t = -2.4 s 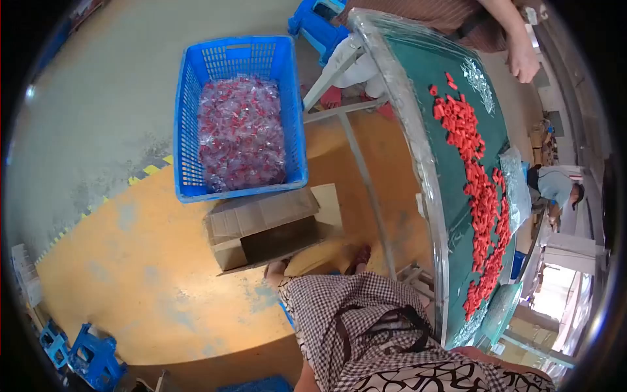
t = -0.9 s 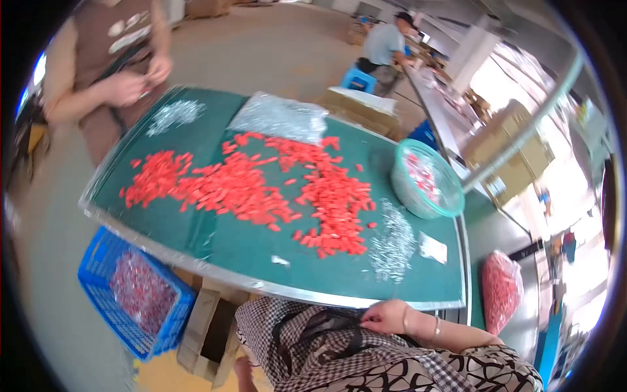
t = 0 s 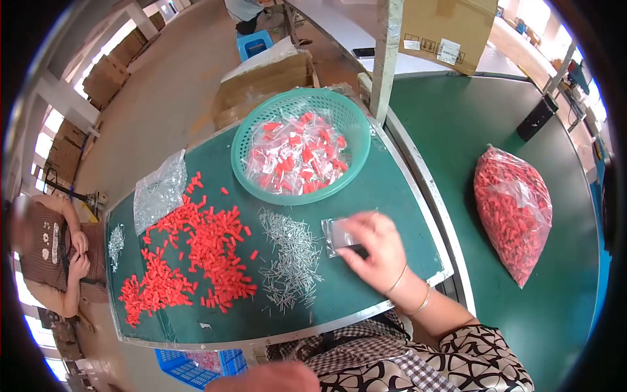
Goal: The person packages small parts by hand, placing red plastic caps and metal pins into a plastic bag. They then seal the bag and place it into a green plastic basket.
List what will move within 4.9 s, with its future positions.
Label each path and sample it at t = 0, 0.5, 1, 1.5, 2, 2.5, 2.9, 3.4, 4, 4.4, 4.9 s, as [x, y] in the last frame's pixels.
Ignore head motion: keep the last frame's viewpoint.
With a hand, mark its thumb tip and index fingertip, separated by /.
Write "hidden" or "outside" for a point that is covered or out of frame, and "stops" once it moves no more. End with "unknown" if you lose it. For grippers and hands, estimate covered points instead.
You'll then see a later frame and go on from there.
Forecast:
bundle of small clear zip bags: [340, 233] [340, 233] [345, 232] [345, 231] [313, 237] [330, 234] [334, 236] [334, 237] [338, 242] [316, 236] [292, 242]
left hand: outside [327, 247]/[326, 243] [339, 244]/[332, 225] [342, 241]/[334, 231] [300, 244]/[302, 241] [326, 247]/[322, 239] [324, 239]/[317, 232] [332, 242]/[324, 228] [327, 243]/[324, 239] [296, 241]/[293, 236] [271, 248]/[271, 244]
right hand: [343, 256]/[344, 228] [360, 248]/[354, 216] [358, 246]/[355, 212] [358, 246]/[357, 211] [355, 246]/[353, 214] [341, 254]/[341, 209] [344, 250]/[342, 206] [346, 250]/[341, 211] [344, 250]/[339, 214] [348, 242]/[341, 230] [338, 265]/[337, 216]

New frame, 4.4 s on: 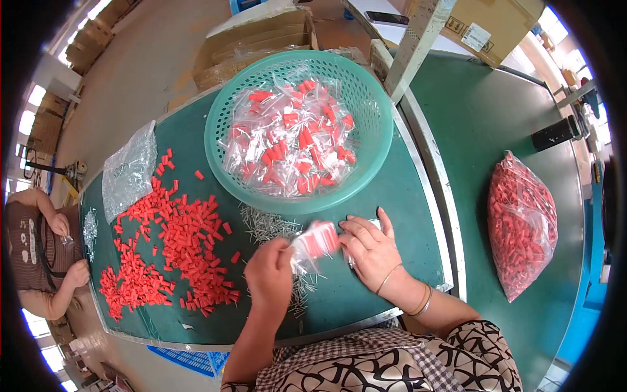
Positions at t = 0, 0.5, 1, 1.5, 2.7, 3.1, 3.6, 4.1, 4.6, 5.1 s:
bundle of small clear zip bags: [312, 245] [281, 247] [287, 302] [303, 292] [321, 281] [318, 293] [325, 299] [308, 313] [296, 323] [298, 318]
small clear zip bag: hidden hidden hidden hidden hidden hidden [283, 314] [279, 319] [270, 327] [273, 323]
left hand: [287, 250]/[283, 244] [257, 255]/[256, 249] [268, 298]/[265, 289] [297, 294]/[292, 282] [323, 312]/[322, 304] [335, 335]/[332, 327] [267, 303]/[267, 302] [269, 313]/[268, 310] [262, 321]/[263, 317] [265, 319]/[267, 315]
right hand: [349, 251]/[342, 238] [337, 285]/[342, 231] [305, 298]/[277, 267] [287, 307]/[279, 262] [311, 274]/[305, 270] [312, 271]/[307, 273] [305, 294]/[305, 291] [282, 325]/[282, 312] [272, 326]/[275, 322] [272, 322]/[281, 322]

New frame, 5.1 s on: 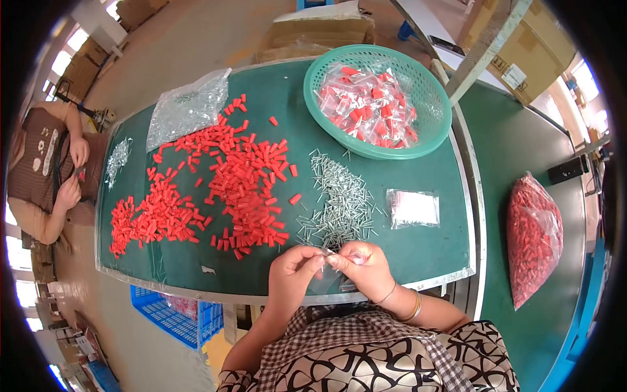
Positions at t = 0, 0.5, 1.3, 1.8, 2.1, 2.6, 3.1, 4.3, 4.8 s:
bundle of small clear zip bags: [356, 260] [347, 262] [351, 261] [345, 261] [337, 267] [338, 269] [339, 272] [350, 276] [355, 278]
small clear zip bag: [326, 265] [319, 269] [317, 270] [309, 269] [304, 251] [308, 248] [320, 264] [330, 274] [336, 276]
left hand: [320, 258]/[322, 255] [313, 259]/[316, 257] [315, 257]/[318, 255] [304, 256]/[302, 246] [305, 267]/[300, 258] [297, 262]/[292, 264] [318, 270]/[315, 269] [299, 258]/[301, 242] [300, 247]/[301, 243]
right hand: [328, 261]/[335, 265] [323, 264]/[329, 263] [325, 266]/[333, 267] [321, 269]/[322, 268] [313, 268]/[317, 265] [318, 268]/[324, 266] [328, 270]/[331, 264] [329, 295]/[324, 263] [334, 296]/[331, 266]

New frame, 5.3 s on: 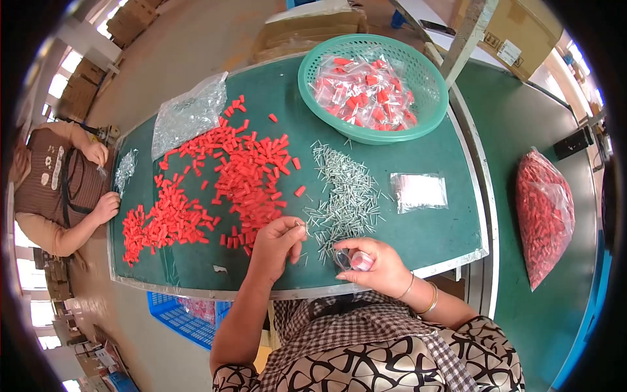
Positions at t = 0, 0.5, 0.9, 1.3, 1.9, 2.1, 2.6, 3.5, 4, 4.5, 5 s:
bundle of small clear zip bags: [361, 261] [353, 256] [348, 257] [348, 263] [347, 257] [348, 257] [350, 253] [342, 253] [354, 250] [353, 251] [349, 254]
small clear zip bag: [342, 259] [334, 254] [328, 255] [327, 260] [330, 254] [328, 254] [331, 250] [324, 244] [317, 255] stops
pinch of metal pins: [307, 228] [321, 250] [327, 256] [326, 261] hidden hidden hidden hidden hidden hidden hidden
left hand: [301, 228]/[303, 227] [316, 252]/[317, 245] [312, 258]/[312, 247] [285, 226]/[287, 214] [321, 258]/[318, 245] [295, 247]/[294, 236] [293, 235]/[296, 230] [329, 260]/[325, 250] [314, 256]/[312, 251] stops
right hand: [339, 280]/[337, 248] [331, 274]/[329, 242] [326, 276]/[324, 243] [327, 282]/[322, 250] [326, 274]/[324, 242] [326, 277]/[323, 243] [328, 272]/[325, 240] [323, 261]/[324, 234] [333, 254]/[335, 249] [332, 255]/[333, 248] [330, 259]/[328, 253]

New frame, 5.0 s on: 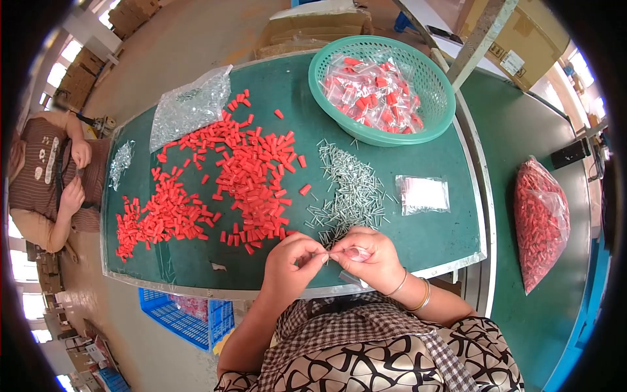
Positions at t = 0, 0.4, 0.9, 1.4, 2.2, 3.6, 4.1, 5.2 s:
bundle of small clear zip bags: [357, 255] [366, 253] [401, 236] [386, 222] [350, 247] [352, 237] hidden [351, 241]
small clear zip bag: [327, 256] [331, 258] [365, 99] hidden hidden hidden hidden hidden
small clear zip bag: hidden hidden hidden [369, 236] [333, 237] [334, 238] hidden [320, 253]
red plastic cap: hidden [332, 260] [372, 110] hidden hidden hidden hidden hidden
left hand: [323, 257]/[321, 254] [321, 257]/[319, 258] [347, 134]/[341, 112] [368, 238]/[361, 220] [328, 234]/[320, 213] [324, 242]/[323, 234] [358, 253]/[359, 248] [311, 246]/[315, 241]
right hand: [337, 259]/[335, 254] [343, 258]/[343, 255] [397, 219]/[383, 214] [376, 217]/[373, 204] [332, 256]/[340, 234] [338, 234]/[335, 234] [327, 264]/[323, 253] [327, 248]/[327, 246]

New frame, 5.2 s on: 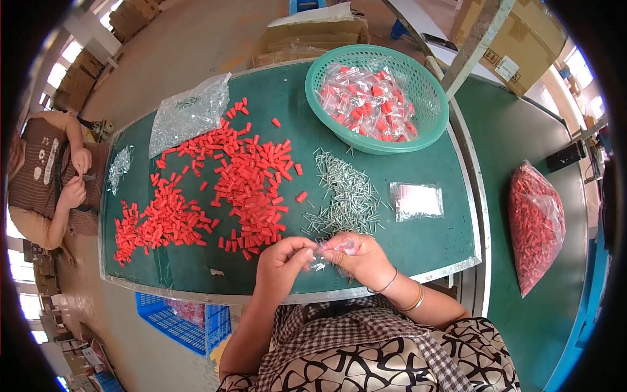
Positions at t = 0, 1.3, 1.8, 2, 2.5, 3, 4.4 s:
bundle of small clear zip bags: [346, 247] [350, 249] [357, 252] [351, 254] [358, 254] [347, 264] [342, 258]
small clear zip bag: [316, 259] [323, 259] [322, 258] [318, 260] [316, 245] [317, 238] [312, 242]
right hand: [323, 254]/[323, 252] [327, 247]/[331, 258] [333, 261]/[332, 263] [327, 260]/[327, 260] [335, 255]/[335, 252] [330, 259]/[334, 256] [329, 259]/[332, 257]

